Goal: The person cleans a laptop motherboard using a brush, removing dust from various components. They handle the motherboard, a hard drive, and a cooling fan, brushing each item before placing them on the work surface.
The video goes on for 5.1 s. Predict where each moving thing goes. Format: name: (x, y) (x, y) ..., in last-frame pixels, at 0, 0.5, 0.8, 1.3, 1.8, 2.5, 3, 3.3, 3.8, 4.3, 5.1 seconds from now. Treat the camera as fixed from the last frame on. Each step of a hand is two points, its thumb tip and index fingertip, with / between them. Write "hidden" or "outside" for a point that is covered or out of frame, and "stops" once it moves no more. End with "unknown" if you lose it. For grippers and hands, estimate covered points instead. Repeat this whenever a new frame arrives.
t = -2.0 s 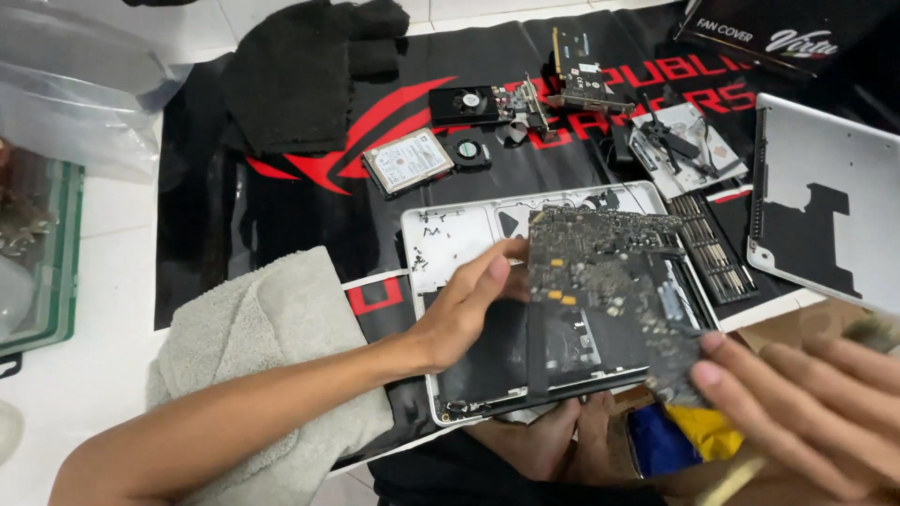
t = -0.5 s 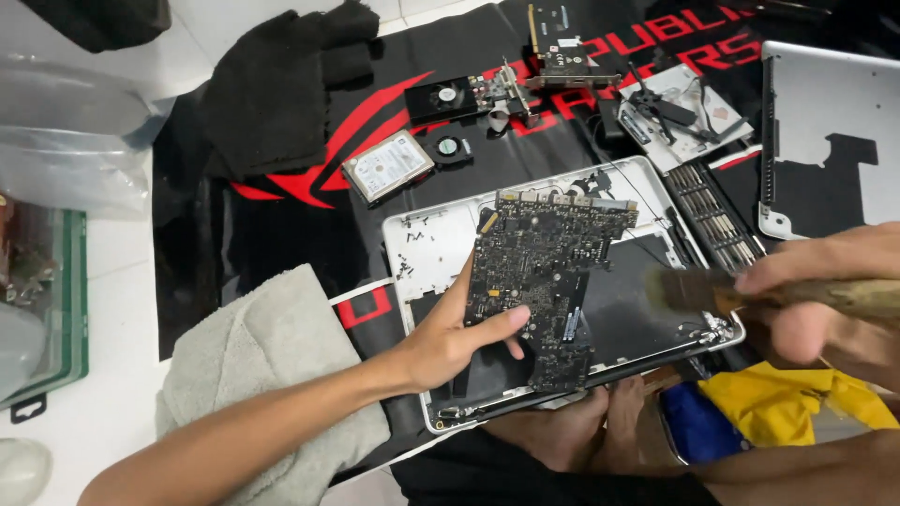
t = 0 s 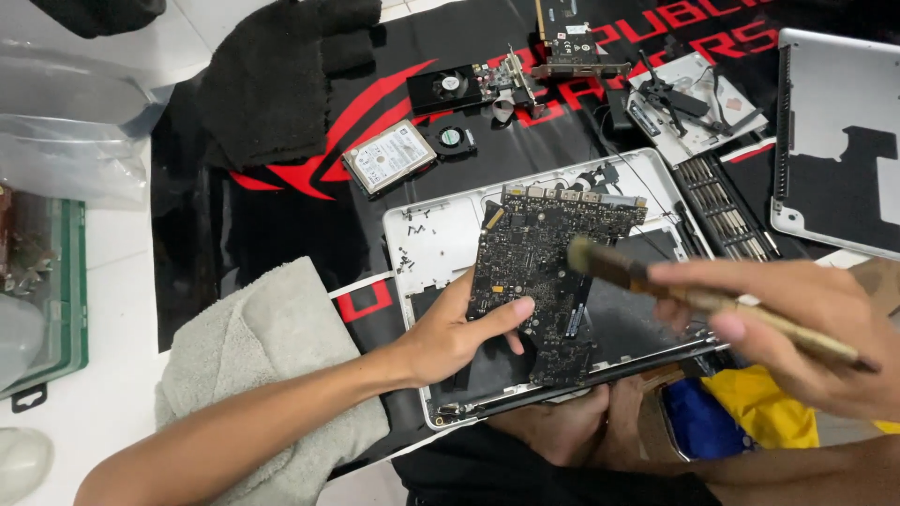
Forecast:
laptop motherboard: (548, 270) (546, 263) (543, 257) (543, 257) (546, 261) (547, 258) (548, 260) (540, 274) (547, 271) (547, 271) (477, 192)
wooden-handled paintbrush: (710, 302) (712, 278) (614, 417) (605, 448) (644, 326) (551, 393) (548, 427) (619, 304) (725, 256) (802, 228) (656, 260)
left hand: (529, 304)/(527, 295) (509, 269)/(535, 266) (493, 258)/(530, 248) (476, 249)/(524, 304) (477, 255)/(524, 316) (464, 251)/(511, 361) (466, 253)/(516, 334) (466, 256)/(534, 317) (471, 265)/(481, 316) (520, 296)/(526, 295) (461, 249)/(487, 275)
right hand: (715, 314)/(660, 271) (679, 307)/(666, 237) (574, 412)/(584, 390) (579, 467)/(602, 448) (615, 377)/(604, 301) (510, 421)/(510, 382) (504, 424)/(516, 394) (575, 319)/(581, 281) (734, 280)/(712, 244) (738, 216)/(747, 207) (593, 294)/(591, 272)

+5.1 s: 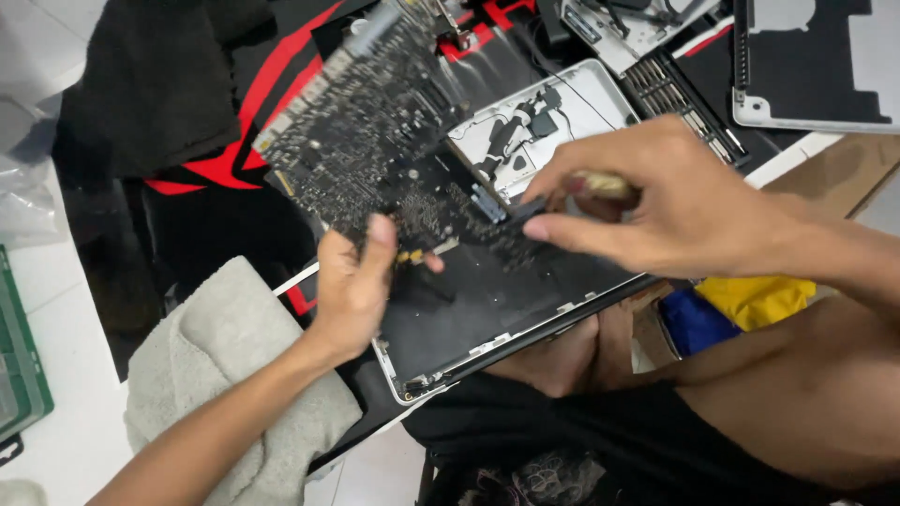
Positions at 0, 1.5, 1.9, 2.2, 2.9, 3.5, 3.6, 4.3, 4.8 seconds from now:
laptop motherboard: (387, 148) (400, 174) (398, 168) (385, 153) (367, 165) (373, 164) (378, 161) (415, 204) (478, 242)
wooden-handled paintbrush: (593, 187) (661, 201) (638, 267) (566, 284) (454, 340) (458, 328) (471, 309) (551, 108) (654, 110)
left hand: (385, 215)/(428, 235) (344, 184)/(326, 93) (299, 167)/(330, 112) (282, 163)/(315, 109) (279, 164)/(310, 110) (271, 158)/(314, 94) (270, 151)/(312, 88) (329, 194)/(331, 112) (356, 293)/(339, 217)
right hand: (531, 238)/(527, 213) (612, 262)/(593, 218) (609, 326)/(583, 265) (531, 334)/(491, 296) (479, 294)/(399, 332) (442, 358)/(401, 333) (430, 357)/(418, 334) (507, 142)/(525, 101) (569, 148)/(583, 199)

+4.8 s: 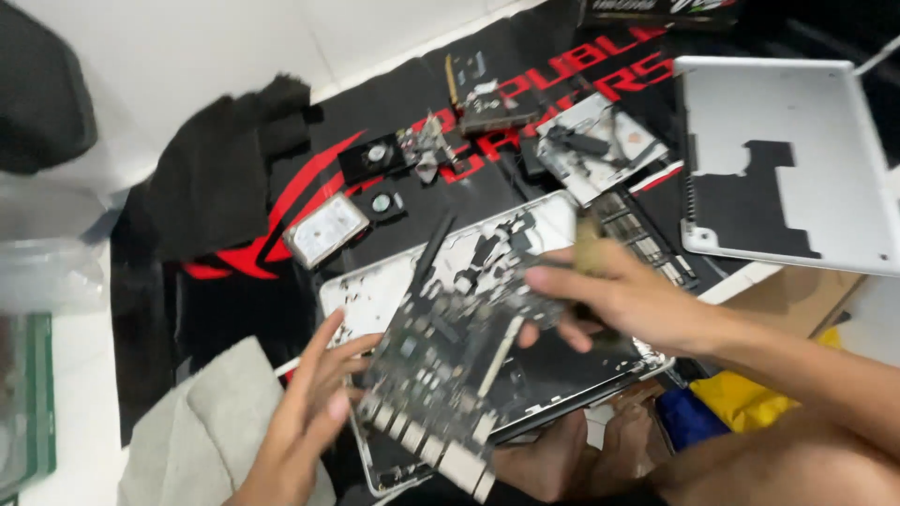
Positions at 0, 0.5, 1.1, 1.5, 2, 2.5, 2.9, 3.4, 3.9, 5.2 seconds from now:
laptop motherboard: (450, 351) (542, 268) (507, 258) (484, 255) (502, 240) (501, 223) (493, 228) (465, 228) (467, 241) (482, 296)
wooden-handled paintbrush: (593, 256) (697, 216) (640, 177) (618, 192) (629, 161) (636, 164) (626, 158) (600, 195) (725, 221) (567, 295)
left hand: (343, 387)/(339, 312) outside/(316, 489) outside/(293, 501) outside/(300, 501) outside/(305, 494) outside/(312, 486) (345, 490)/(325, 443) (424, 237)/(418, 215) (428, 247)/(426, 223) (427, 288)/(437, 258)
right hand: (527, 280)/(540, 320) (629, 219)/(614, 258) (580, 196)/(592, 244) (560, 189)/(554, 222) (573, 184)/(589, 220) (580, 171)/(572, 205) (572, 176)/(568, 195) (555, 202)/(575, 238) (750, 247)/(732, 179) (491, 282)/(500, 264)

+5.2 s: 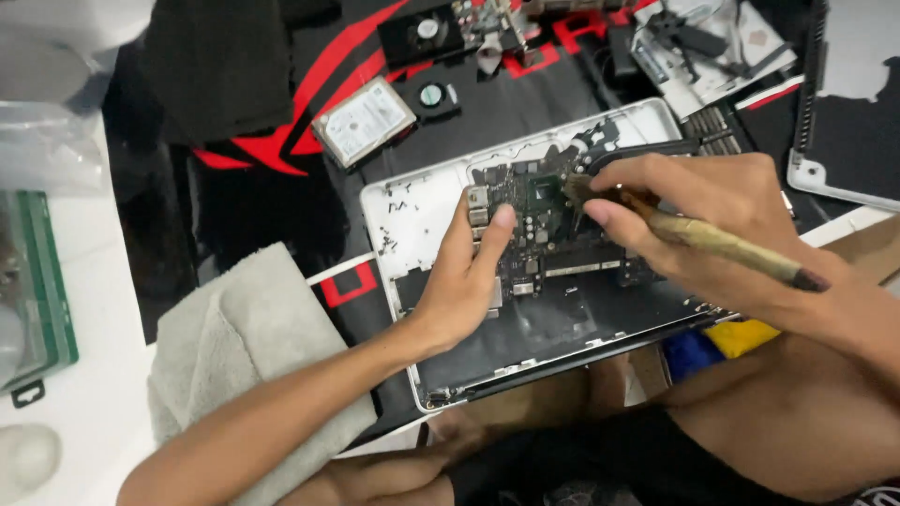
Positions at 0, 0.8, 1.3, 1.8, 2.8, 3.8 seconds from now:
laptop motherboard: (562, 225) (554, 215) (542, 211) (546, 211) (566, 229) (564, 231)
wooden-handled paintbrush: (689, 233) (632, 300) (731, 255) (783, 220) (629, 316) (643, 317)
left hand: (504, 210)/(505, 175) (491, 213)/(469, 187) (470, 205)/(448, 185) (461, 200)/(473, 169) (488, 230)/(499, 189) (496, 235)/(525, 199)
right hand: (590, 209)/(600, 188) (543, 293)/(541, 264) (646, 239)/(644, 230) (711, 200)/(716, 166) (536, 319)/(532, 269) (547, 305)/(536, 251)

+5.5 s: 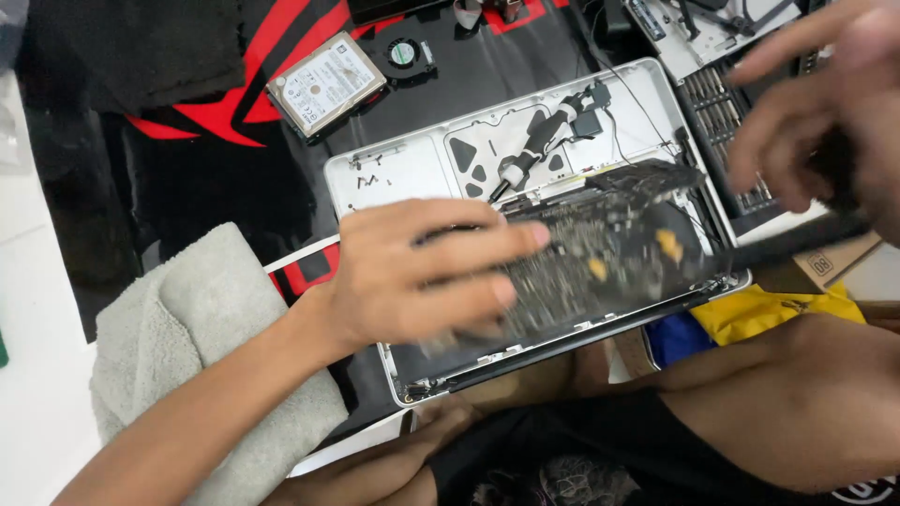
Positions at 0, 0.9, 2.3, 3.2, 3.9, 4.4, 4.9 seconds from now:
laptop motherboard: (584, 260) (572, 280) (559, 274) stops
wooden-handled paintbrush: hidden (685, 145) (651, 114) (643, 117) stops
black and white screwdriver: (537, 145) (537, 145) (533, 150) (639, 206) (663, 190) (668, 200) (661, 223)
left hand: (508, 292)/(508, 284) (520, 305)/(550, 296) (501, 179)/(492, 190) (601, 264)/(596, 219) (624, 244)/(636, 196) (623, 249)/(636, 200) (631, 257)/(645, 213)

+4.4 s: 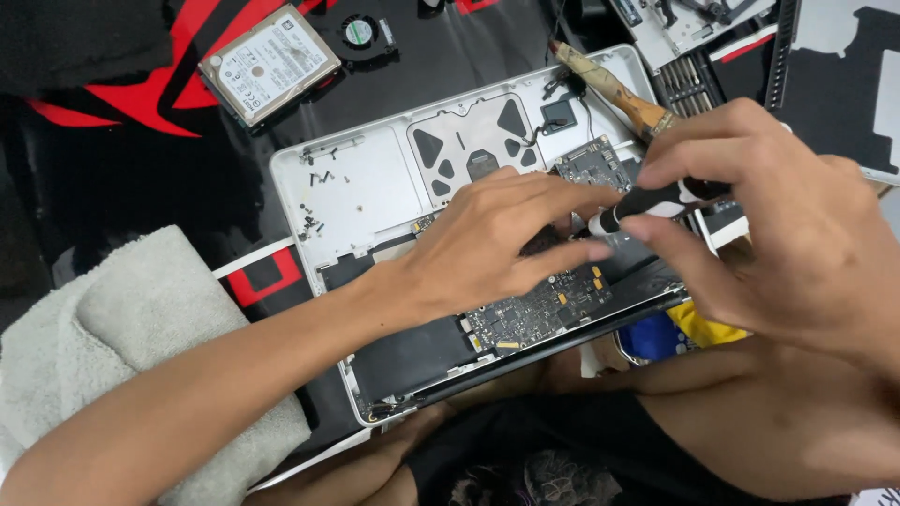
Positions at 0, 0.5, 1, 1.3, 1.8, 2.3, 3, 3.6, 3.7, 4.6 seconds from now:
black and white screwdriver: (654, 202) (647, 229) (622, 262) (635, 292) (533, 292) (521, 309) (507, 329) (635, 246) (737, 134) (695, 97)
left hand: (602, 253)/(616, 198) (610, 261)/(625, 212) (595, 293)/(591, 259) (593, 322)/(612, 282) (502, 333)/(510, 294) (501, 338)/(470, 298) (498, 350)/(505, 326) (491, 344)/(519, 280) (516, 326)/(523, 268) (561, 293)/(578, 206)
right hand: (628, 215)/(654, 166) (629, 243)/(634, 192) (610, 284)/(604, 228) (625, 313)/(623, 254) (532, 307)/(522, 264) (515, 318)/(491, 267) (520, 326)/(470, 291) (602, 283)/(620, 196) (682, 158)/(729, 73) (692, 110)/(700, 62)

